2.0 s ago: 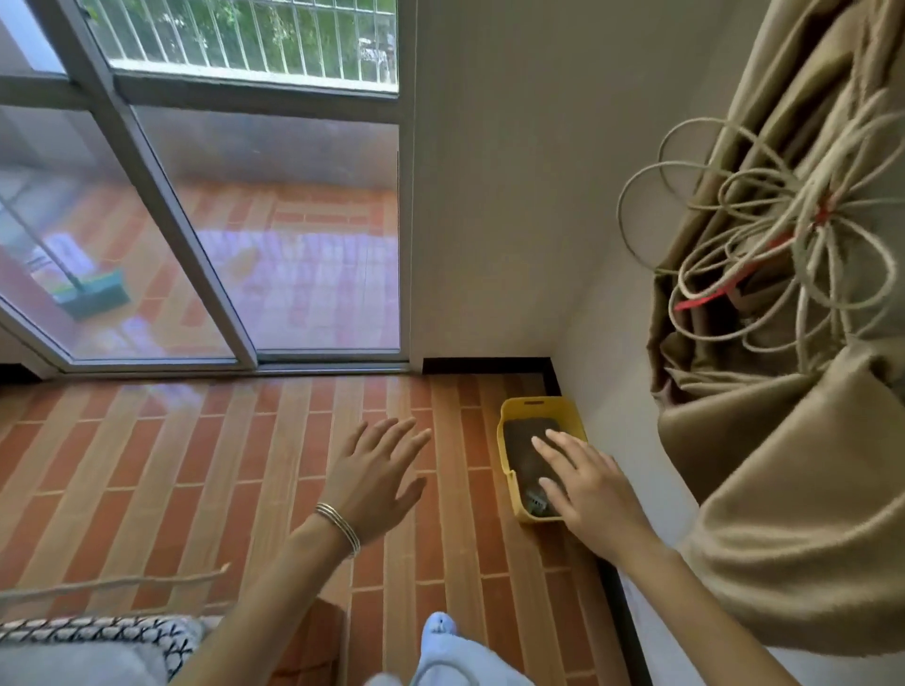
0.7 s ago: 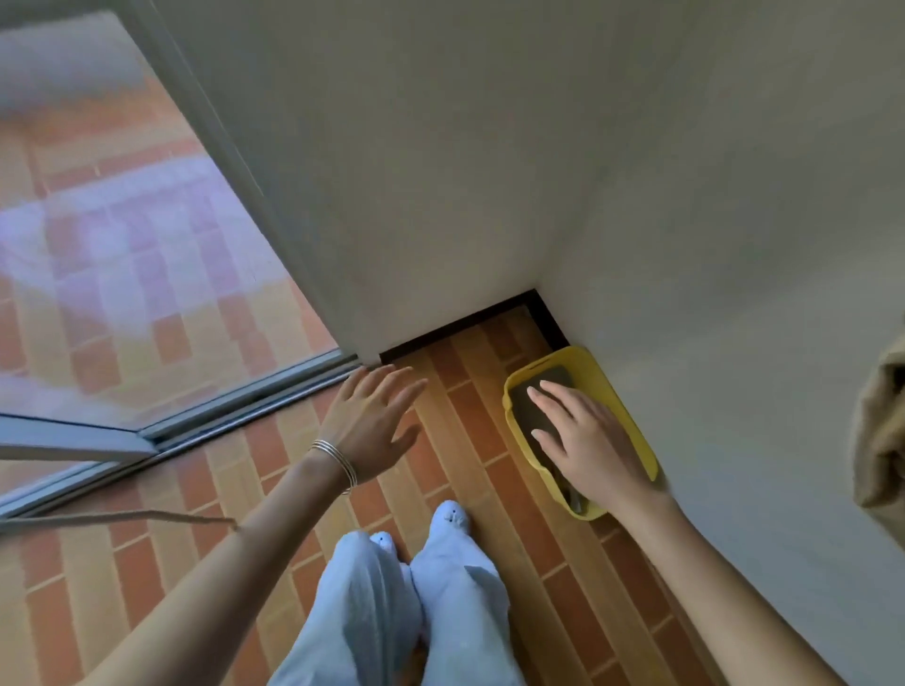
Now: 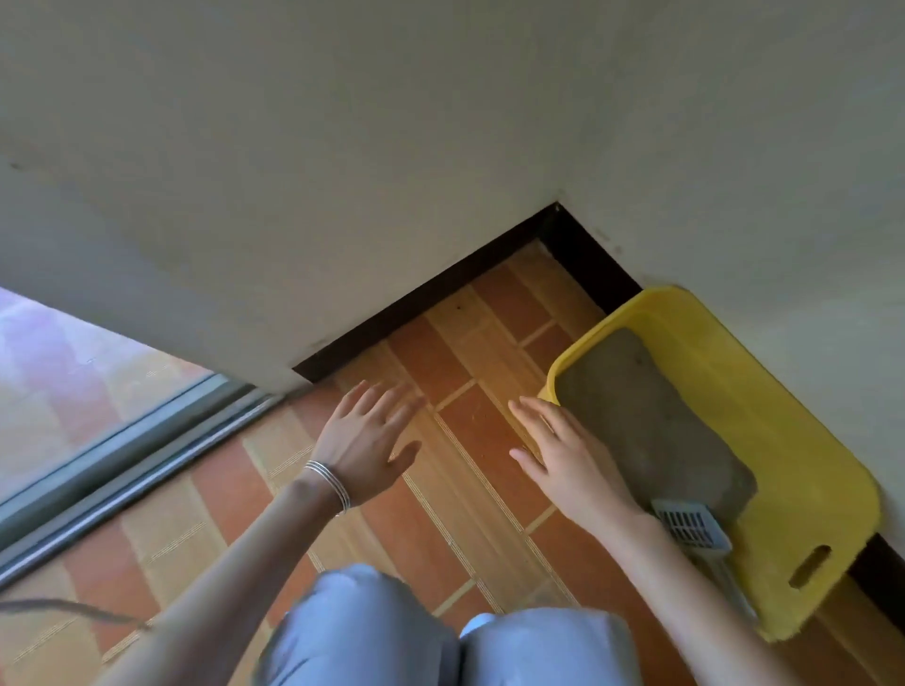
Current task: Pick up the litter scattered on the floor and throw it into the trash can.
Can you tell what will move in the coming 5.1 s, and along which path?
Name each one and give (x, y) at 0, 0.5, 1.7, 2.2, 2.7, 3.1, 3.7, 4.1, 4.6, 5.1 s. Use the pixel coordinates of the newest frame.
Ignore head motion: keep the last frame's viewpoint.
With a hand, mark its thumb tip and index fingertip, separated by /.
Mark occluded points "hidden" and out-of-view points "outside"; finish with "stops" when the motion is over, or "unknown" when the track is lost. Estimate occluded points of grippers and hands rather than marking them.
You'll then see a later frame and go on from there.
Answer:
gray cat litter granules: hidden (479, 406) (479, 406) (479, 406) (479, 406) (479, 406) (479, 406) (476, 412) (455, 426) (441, 436)
left hand: (419, 443)/(418, 406) (445, 448)/(447, 421) (438, 422)/(461, 415) (430, 425)/(453, 418) (433, 418)/(452, 410) (411, 413)/(436, 408) (416, 413)/(442, 409) (419, 417)/(446, 412) (437, 418)/(464, 416) (424, 420)/(448, 414)
right hand: (511, 453)/(512, 406) (494, 458)/(496, 426) (493, 439)/(494, 433) (489, 443)/(491, 443) (487, 421)/(492, 409) (470, 418)/(477, 403) (466, 420)/(472, 405) (471, 411)/(474, 412) (452, 426)/(456, 424) (474, 425)/(480, 416)

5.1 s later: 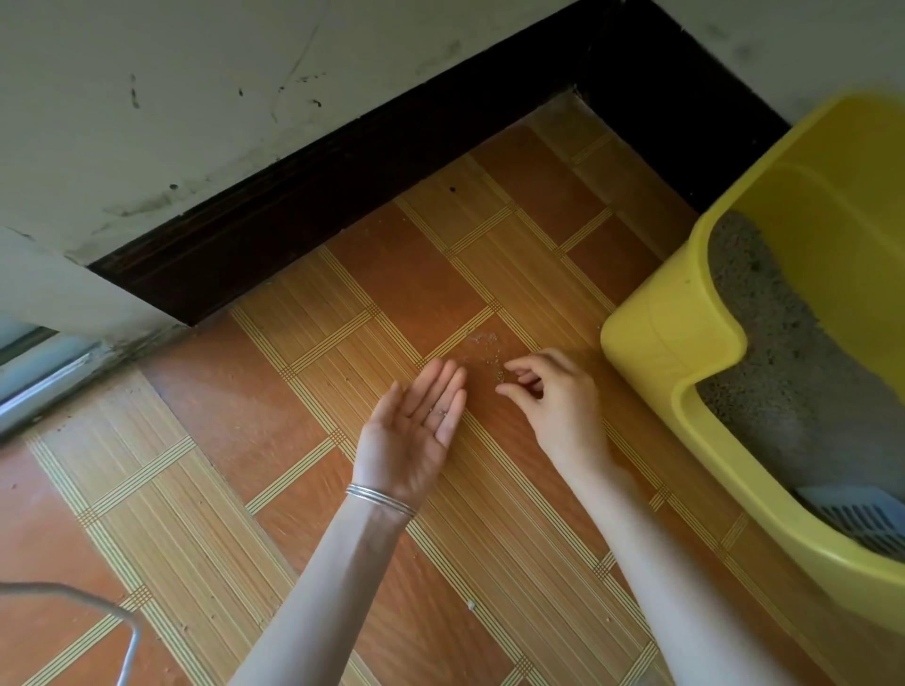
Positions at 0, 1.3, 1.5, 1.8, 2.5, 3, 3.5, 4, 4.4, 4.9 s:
gray cat litter granules: (438, 412) (439, 409) (439, 410) (439, 410) (418, 399) (421, 398) (423, 398) (432, 397) (434, 405) (456, 417)
left hand: (408, 382)/(454, 368) (408, 378)/(452, 368) (408, 378)/(452, 367) (412, 378)/(455, 367) (389, 373)/(433, 359) (395, 370)/(437, 356) (397, 371)/(439, 357) (402, 373)/(443, 359) (408, 376)/(450, 365) (441, 377)/(481, 372)
right hand: (497, 387)/(507, 370) (485, 369)/(494, 355) (489, 356)/(494, 357) (491, 358)/(496, 359) (513, 389)/(521, 370) (510, 363)/(515, 353) (509, 360)/(513, 348) (480, 360)/(488, 348) (492, 351)/(493, 352) (470, 381)/(464, 379)

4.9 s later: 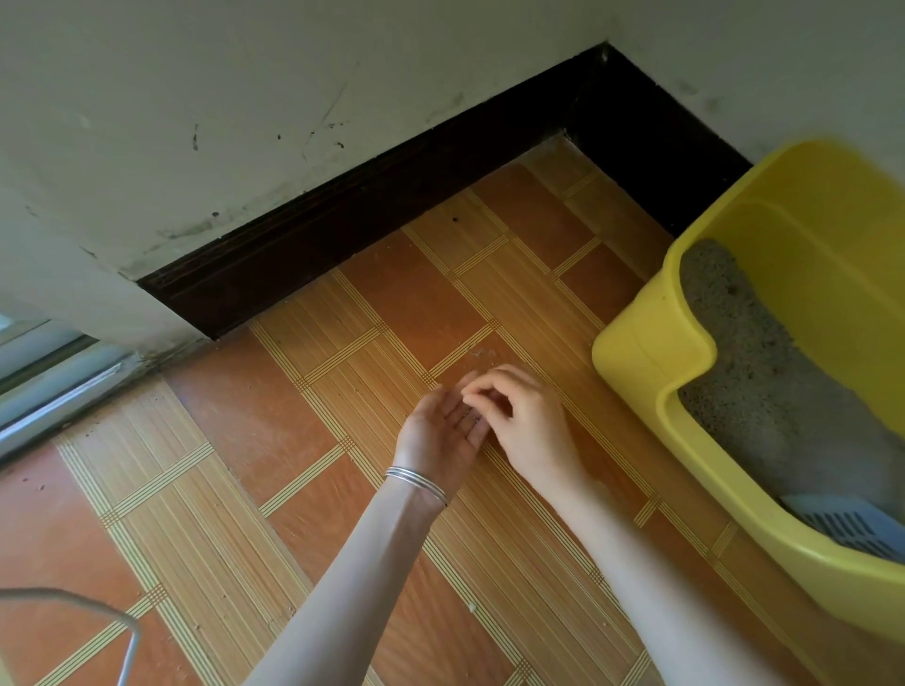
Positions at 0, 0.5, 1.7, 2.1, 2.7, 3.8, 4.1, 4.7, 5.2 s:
gray cat litter granules: (458, 427) (426, 401) (457, 417) (427, 405) (435, 411) (428, 399) (426, 402) (440, 404) (427, 400)
left hand: (445, 388)/(482, 383) (405, 378)/(442, 365) (440, 386)/(480, 379) (409, 380)/(445, 368) (416, 384)/(456, 376) (407, 377)/(446, 365) (407, 380)/(446, 371) (423, 378)/(460, 368) (408, 378)/(446, 367)
right hand: (471, 391)/(466, 389) (493, 384)/(503, 360) (477, 385)/(475, 383) (503, 383)/(513, 354) (491, 364)/(497, 365) (480, 370)/(486, 361) (481, 364)/(488, 365) (513, 372)/(515, 361) (482, 363)/(488, 360)

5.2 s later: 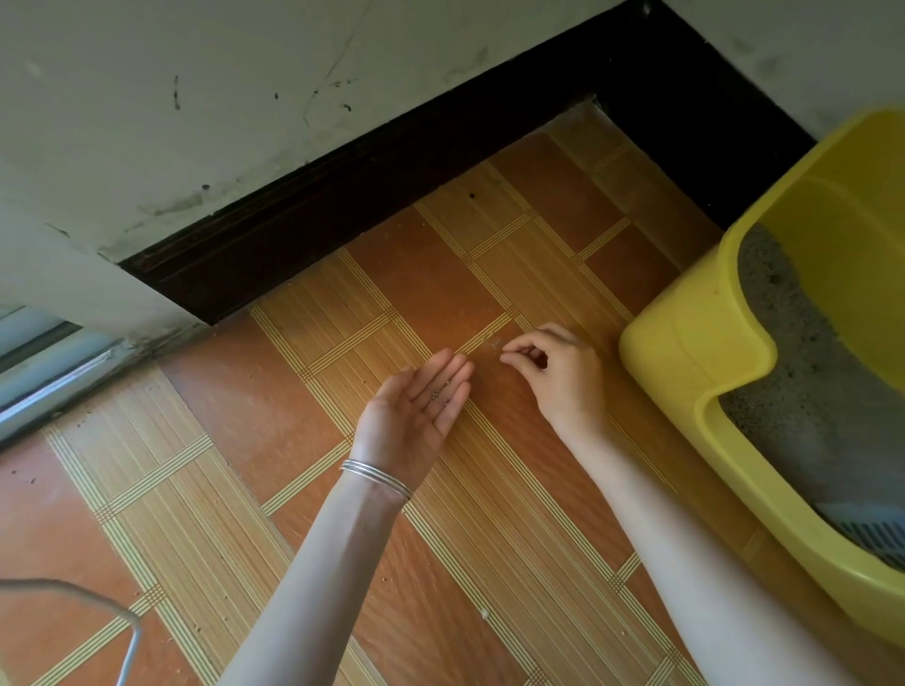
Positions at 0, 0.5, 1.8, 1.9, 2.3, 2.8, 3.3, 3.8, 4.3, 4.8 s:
gray cat litter granules: (440, 395) (455, 405) (436, 402) (437, 403) (436, 401) (436, 401) (436, 401) (435, 402) (446, 409) (435, 398)
left hand: (420, 370)/(461, 359) (440, 375)/(479, 369) (416, 378)/(457, 367) (417, 379)/(457, 369) (417, 378)/(458, 367) (417, 378)/(458, 367) (417, 376)/(460, 366) (414, 377)/(454, 366) (428, 383)/(469, 375) (419, 376)/(460, 364)
right hand: (498, 354)/(505, 351) (491, 359)/(493, 360) (493, 340)/(487, 348) (503, 347)/(495, 354) (525, 337)/(510, 331) (519, 328)/(496, 322) (497, 371)/(506, 340) (493, 353)/(497, 353) (500, 363)/(503, 363) (518, 366)/(523, 353)

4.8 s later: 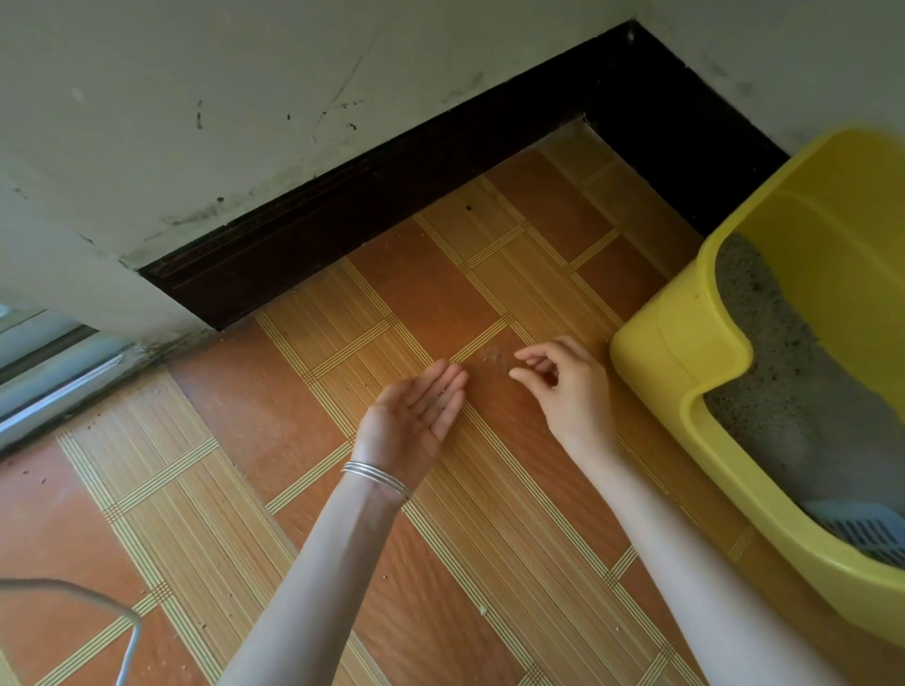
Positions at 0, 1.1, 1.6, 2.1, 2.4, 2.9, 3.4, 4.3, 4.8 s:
gray cat litter granules: (434, 400) (454, 402) (437, 401) (445, 408) (452, 403) (432, 401) (429, 401) (454, 412) (434, 408)
left hand: (419, 379)/(458, 368) (438, 374)/(474, 369) (419, 379)/(460, 369) (431, 384)/(470, 375) (438, 381)/(476, 372) (416, 377)/(456, 366) (413, 378)/(453, 368) (438, 388)/(477, 382) (420, 385)/(460, 375)
right hand: (514, 369)/(518, 357) (473, 371)/(474, 368) (485, 359)/(490, 356) (485, 369)/(486, 371) (520, 381)/(517, 371) (497, 359)/(505, 347) (487, 373)/(494, 351) (486, 376)/(487, 382) (511, 379)/(516, 357)

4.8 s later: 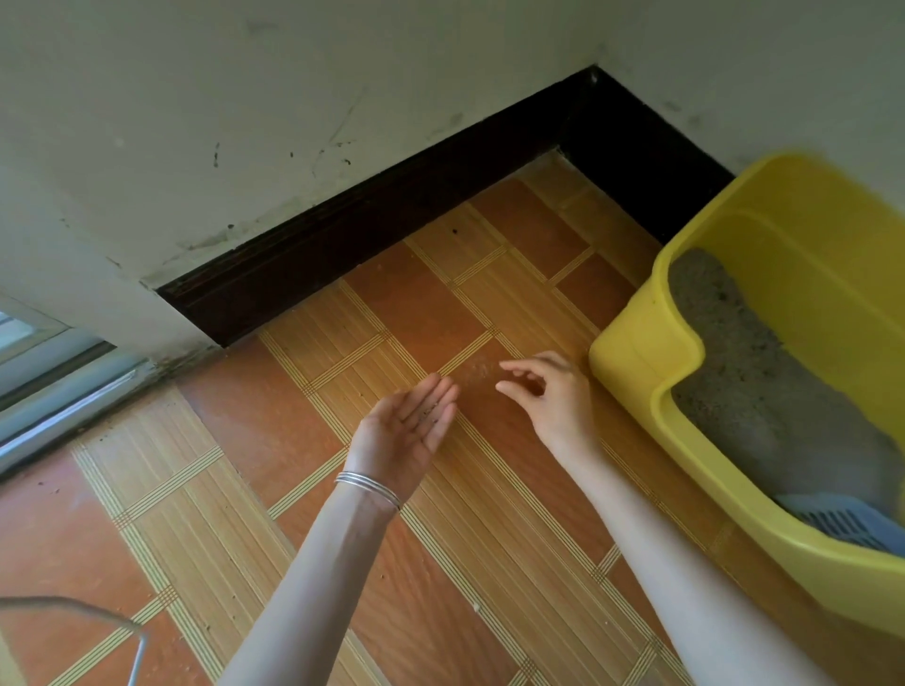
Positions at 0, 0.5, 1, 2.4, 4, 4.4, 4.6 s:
gray cat litter granules: (426, 413) (429, 416) (433, 427) (576, 180) hidden hidden hidden
left hand: (412, 392)/(449, 382) (416, 393)/(453, 385) (420, 397)/(457, 393) (548, 117)/(637, 125) unknown
right hand: (497, 386)/(501, 365) (481, 369)/(486, 370) (444, 402)/(441, 407) (834, 227)/(813, 157) unknown

